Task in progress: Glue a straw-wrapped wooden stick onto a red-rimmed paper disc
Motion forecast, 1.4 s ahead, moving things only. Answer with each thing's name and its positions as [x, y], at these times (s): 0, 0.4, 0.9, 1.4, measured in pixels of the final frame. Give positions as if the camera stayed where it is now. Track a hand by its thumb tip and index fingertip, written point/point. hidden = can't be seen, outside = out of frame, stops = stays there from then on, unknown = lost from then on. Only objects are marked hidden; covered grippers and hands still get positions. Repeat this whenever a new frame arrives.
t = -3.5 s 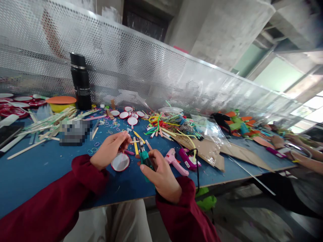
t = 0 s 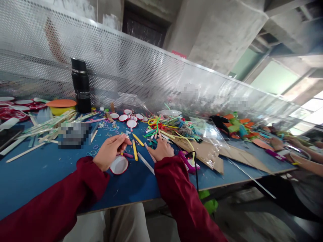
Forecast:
teal-handled cutting pliers: [152, 142] [160, 144] stops
short straw-wrapped wooden stick: [127, 138] [131, 143] [135, 147] [136, 150]
left hand: [128, 134]/[130, 144] [132, 138]/[130, 154] [136, 146]/[134, 147] [137, 148]/[134, 151]
right hand: [148, 146]/[157, 141] [135, 145]/[134, 141] [139, 147]/[138, 150] [140, 148]/[137, 152]

